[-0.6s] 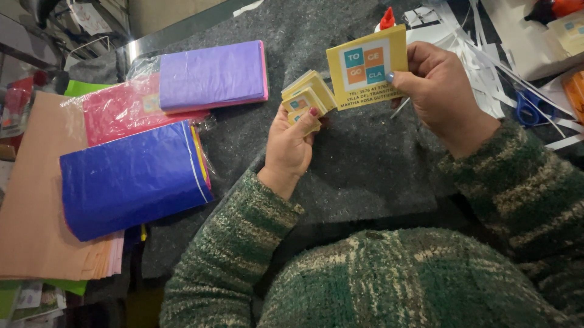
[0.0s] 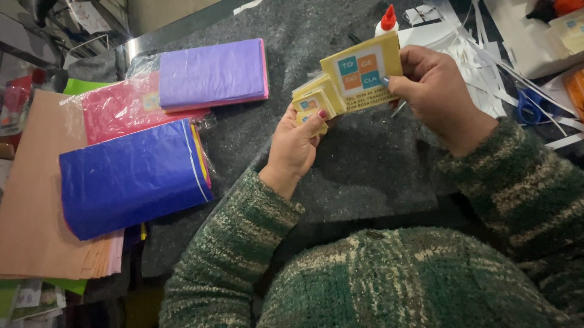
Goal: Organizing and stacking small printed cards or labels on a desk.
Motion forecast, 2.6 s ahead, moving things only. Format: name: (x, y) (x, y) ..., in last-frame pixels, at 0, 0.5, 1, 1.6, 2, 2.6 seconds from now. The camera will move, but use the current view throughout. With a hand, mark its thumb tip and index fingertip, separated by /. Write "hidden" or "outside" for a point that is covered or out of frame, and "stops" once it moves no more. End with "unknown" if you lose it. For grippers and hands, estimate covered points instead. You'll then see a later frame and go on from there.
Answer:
large yellow printed cards: (362, 73) (351, 84) (365, 103) (360, 105) (372, 98) (380, 89)
stack of small yellow printed cards: (315, 102) (322, 108) (334, 114) (337, 115) (343, 112) (320, 110)
left hand: (320, 112)/(317, 93) (327, 115)/(325, 99) (339, 128)/(337, 109) (343, 126)/(337, 107) (347, 125)/(331, 107) (322, 110)/(326, 101)
right hand: (389, 83)/(381, 72) (370, 100)/(362, 89) (361, 121)/(355, 111) (353, 128)/(352, 114) (362, 114)/(359, 103) (372, 99)/(367, 88)

